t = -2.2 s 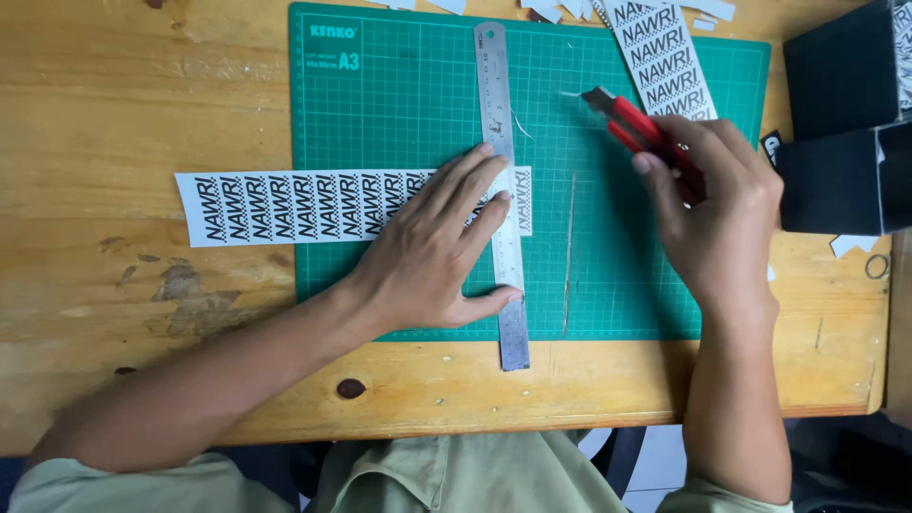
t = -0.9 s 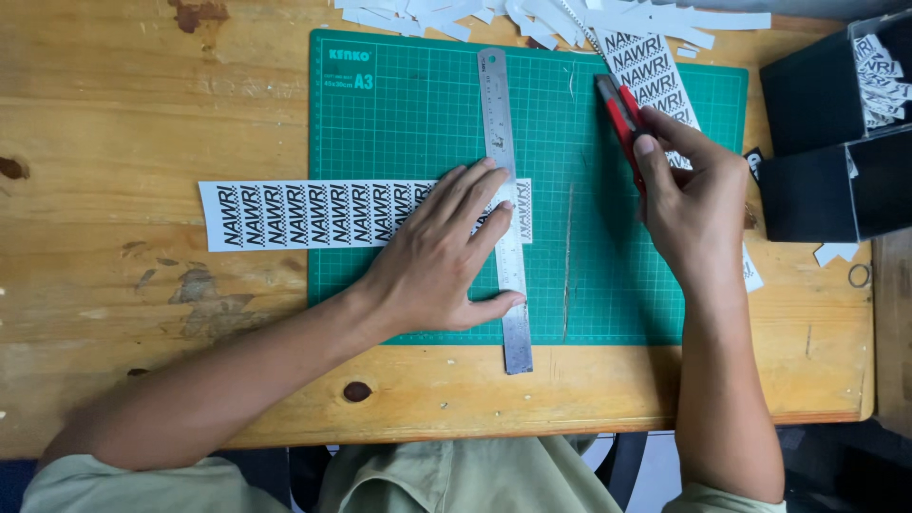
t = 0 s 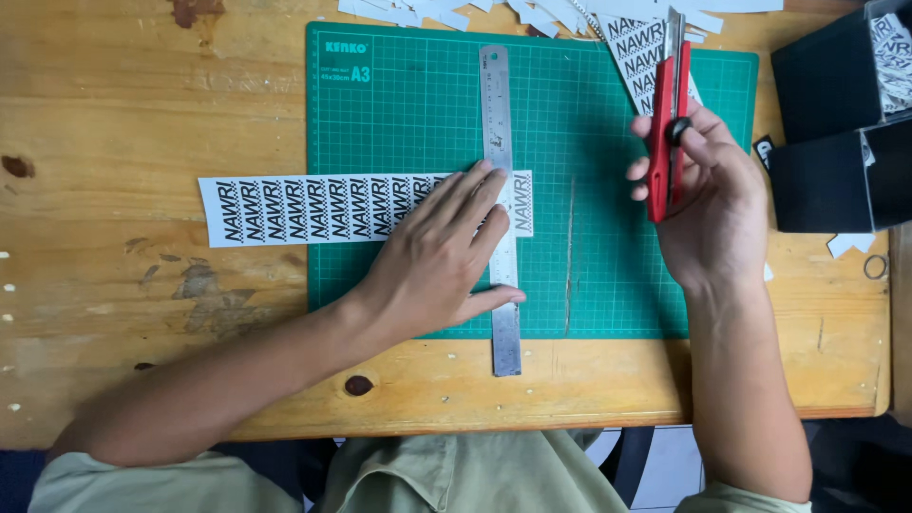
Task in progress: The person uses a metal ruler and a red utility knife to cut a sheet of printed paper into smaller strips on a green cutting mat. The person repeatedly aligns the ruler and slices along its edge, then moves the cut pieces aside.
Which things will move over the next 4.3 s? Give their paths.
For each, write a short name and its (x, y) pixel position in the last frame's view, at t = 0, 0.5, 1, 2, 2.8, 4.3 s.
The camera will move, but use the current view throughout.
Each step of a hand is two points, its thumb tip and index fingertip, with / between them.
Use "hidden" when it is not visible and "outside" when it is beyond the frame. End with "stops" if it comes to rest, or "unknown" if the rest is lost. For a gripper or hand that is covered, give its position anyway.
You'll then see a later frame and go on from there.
red utility knife: (670, 117) (605, 158) (600, 161) (599, 163) (598, 163) (528, 213)
left hand: (526, 299)/(500, 215) (520, 301)/(516, 185) (519, 296)/(514, 179) (522, 288)/(512, 174) (519, 287)/(512, 174) (513, 290)/(488, 204)
right hand: (688, 135)/(667, 102) (603, 177)/(613, 142) (595, 181)/(602, 131) (595, 179)/(602, 133) (593, 179)/(599, 132) (528, 226)/(522, 170)

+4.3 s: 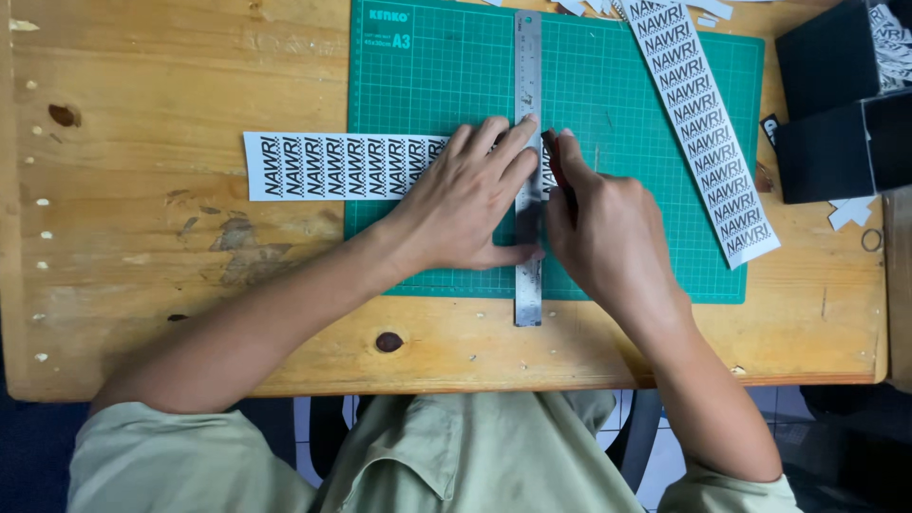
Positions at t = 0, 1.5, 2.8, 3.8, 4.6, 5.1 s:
red utility knife: (560, 174) (659, 190) (686, 170) (878, 120) (808, 111) (682, 120)
printed NAWRI paper strip: (400, 167) (400, 167) (400, 167) (400, 167) (400, 167) (420, 158)
small NAWRI paper label: hidden (578, 184) (622, 109) outside hidden hidden
left hand: (540, 253)/(521, 167) (545, 260)/(564, 192) (568, 231)/(576, 135) (752, 99)/outside (618, 95)/(673, 61) (514, 161)/(535, 87)
right hand: (561, 185)/(555, 134) (650, 192)/(657, 183) (693, 145)/(678, 147) (864, 117)/(900, 82) (782, 121)/(842, 65) (648, 150)/(699, 85)

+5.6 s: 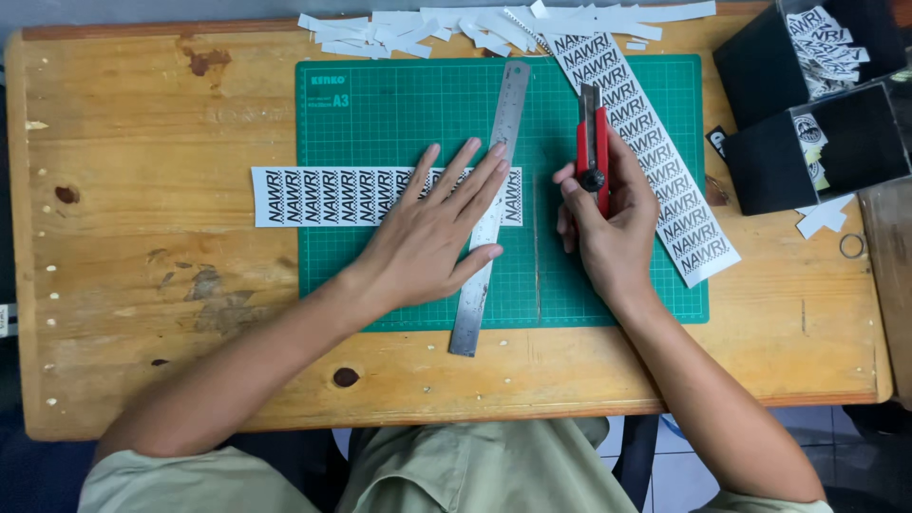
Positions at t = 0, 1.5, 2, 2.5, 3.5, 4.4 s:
metal ruler: (489, 208) (491, 176) stops

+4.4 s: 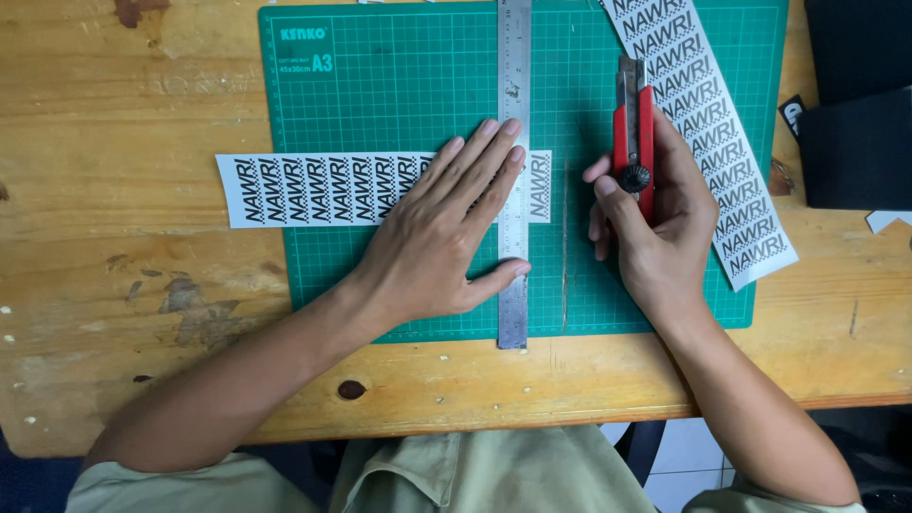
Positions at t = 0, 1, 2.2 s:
red utility knife: (633, 144) (631, 145) (547, 186)
left hand: (534, 262)/(528, 150) (534, 263)/(516, 196) (520, 267)/(512, 199)
right hand: (604, 176)/(644, 99) (600, 176)/(641, 97) (550, 222)/(550, 143)

